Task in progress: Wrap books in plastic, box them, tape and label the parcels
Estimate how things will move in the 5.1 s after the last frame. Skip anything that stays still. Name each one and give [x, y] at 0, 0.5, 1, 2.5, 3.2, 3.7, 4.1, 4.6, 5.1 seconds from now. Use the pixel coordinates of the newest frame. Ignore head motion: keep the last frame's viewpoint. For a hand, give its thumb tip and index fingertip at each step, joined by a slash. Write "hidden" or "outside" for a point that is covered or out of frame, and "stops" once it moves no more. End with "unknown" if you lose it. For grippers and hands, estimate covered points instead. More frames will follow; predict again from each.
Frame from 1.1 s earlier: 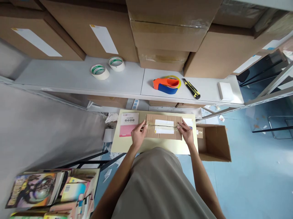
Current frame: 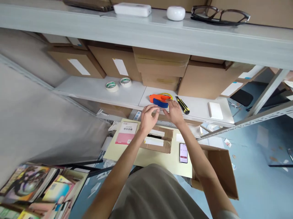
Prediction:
orange and blue tape dispenser: [160, 100] [161, 99] [147, 118] [127, 142] [126, 130] [127, 131] [127, 132] [134, 133] [151, 138]
left hand: [158, 110]/[160, 110] [151, 117]/[153, 118] [142, 131]/[141, 128] [124, 137]/[129, 141] [138, 133]/[140, 136] [142, 136]/[141, 136] [143, 143]/[145, 130] [143, 140]/[143, 136] [143, 142]/[144, 137]
right hand: [164, 108]/[164, 101] [160, 106]/[162, 100] [141, 126]/[149, 123] [125, 144]/[136, 145] [123, 131]/[135, 134] [124, 131]/[136, 135] [124, 132]/[137, 135] [132, 135]/[143, 137] [148, 138]/[158, 140]

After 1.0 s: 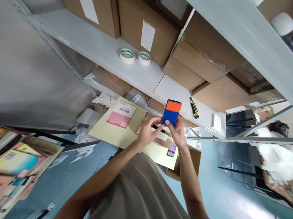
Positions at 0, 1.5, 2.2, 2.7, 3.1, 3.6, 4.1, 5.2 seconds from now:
small brown cardboard box: [160, 135] [160, 135] [153, 131] [153, 132] [152, 131] [154, 131] [155, 133] [154, 134]
orange and blue tape dispenser: [172, 113] [144, 131] [148, 120] [149, 120] [149, 122] [155, 125] [163, 132] [166, 138]
left hand: [163, 125]/[162, 121] [135, 122]/[136, 127] [142, 121]/[141, 124] [142, 124]/[141, 123] [148, 133]/[154, 120] [147, 129]/[148, 126] [146, 131]/[148, 126] [147, 125]/[146, 126]
right hand: [166, 120]/[169, 117] [140, 132]/[150, 136] [142, 118]/[156, 125] [142, 118]/[155, 126] [143, 119]/[156, 126] [149, 124]/[161, 130] [157, 131]/[167, 135] [165, 137]/[169, 138]

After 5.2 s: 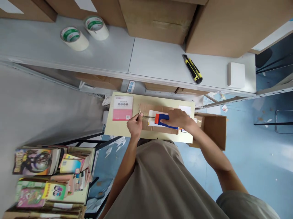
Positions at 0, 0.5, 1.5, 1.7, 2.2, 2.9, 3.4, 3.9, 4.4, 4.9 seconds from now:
orange and blue tape dispenser: [166, 120] [197, 124] [187, 114] [181, 94] [158, 62] stops
left hand: [141, 113]/[142, 114] [135, 112]/[136, 114] unknown
right hand: [161, 121]/[169, 120] [193, 125]/[204, 129] [186, 117]/[193, 119] [180, 98]/[189, 98] [152, 67]/[157, 58] [166, 121]/[172, 121] [174, 123]/[174, 120] [173, 129]/[169, 129] [173, 117]/[174, 115] [174, 123]/[173, 125]

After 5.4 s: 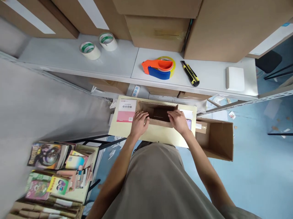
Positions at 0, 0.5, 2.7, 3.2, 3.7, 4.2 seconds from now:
small brown cardboard box: [157, 114] [156, 115] [133, 111] [145, 115] [159, 118] [161, 112]
pink and white wrapped book: [126, 111] [126, 111] [102, 105] [137, 92] [158, 107] [161, 116]
left hand: [148, 118]/[150, 115] [147, 130]/[145, 123] unknown
right hand: [170, 115]/[167, 112] [176, 106]/[173, 98] [107, 112]/[112, 114] [148, 112]/[151, 107] [169, 121]/[173, 111] [171, 119]/[171, 114]

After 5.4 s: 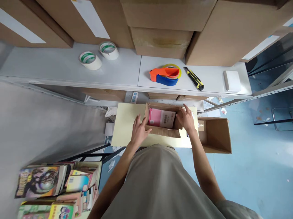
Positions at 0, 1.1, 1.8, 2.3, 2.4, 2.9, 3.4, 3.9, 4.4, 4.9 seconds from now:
small brown cardboard box: [163, 120] [163, 120] [161, 120] [158, 121] [158, 122] [158, 122] [157, 122] stops
orange and blue tape dispenser: [165, 75] [165, 75] [165, 75] [165, 75] [165, 75] [165, 75] [165, 75] [163, 76] [163, 85] [156, 116]
left hand: [150, 129]/[148, 117] [153, 122]/[149, 113] [147, 122]/[145, 117] [145, 123]/[142, 115] [146, 124]/[144, 117] [145, 123]/[144, 119] [145, 123]/[145, 120] [149, 84]/[153, 70] [154, 107]/[153, 102] [144, 133]/[146, 131]
right hand: [177, 115]/[178, 108] [176, 117]/[175, 116] [175, 123]/[176, 118] [168, 124]/[175, 113] [168, 124]/[172, 115] [168, 123]/[168, 120] [169, 123]/[168, 121] [164, 80]/[169, 71] [159, 95]/[166, 90] [146, 127]/[153, 123]

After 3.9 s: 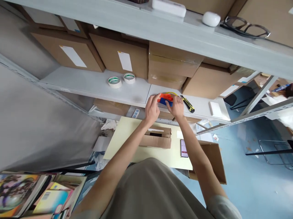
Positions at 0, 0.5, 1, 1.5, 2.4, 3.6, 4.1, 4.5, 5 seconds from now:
orange and blue tape dispenser: [166, 99] [165, 105] [158, 128] [154, 143] [150, 147] [150, 130] [148, 132] [153, 132] [164, 134]
left hand: [156, 103]/[161, 94] [157, 120]/[156, 116] [147, 139]/[149, 138] [126, 135]/[134, 135] [128, 138]/[131, 142] [141, 134]/[142, 136] [142, 137]/[145, 129] [142, 137]/[145, 134] [143, 138]/[146, 134]
right hand: [166, 101]/[170, 96] [161, 111]/[167, 109] [149, 134]/[155, 133] [142, 152]/[148, 144] [134, 149]/[145, 148] [133, 128]/[143, 129] [130, 130]/[142, 130] [137, 132]/[148, 131] [151, 135]/[163, 134]

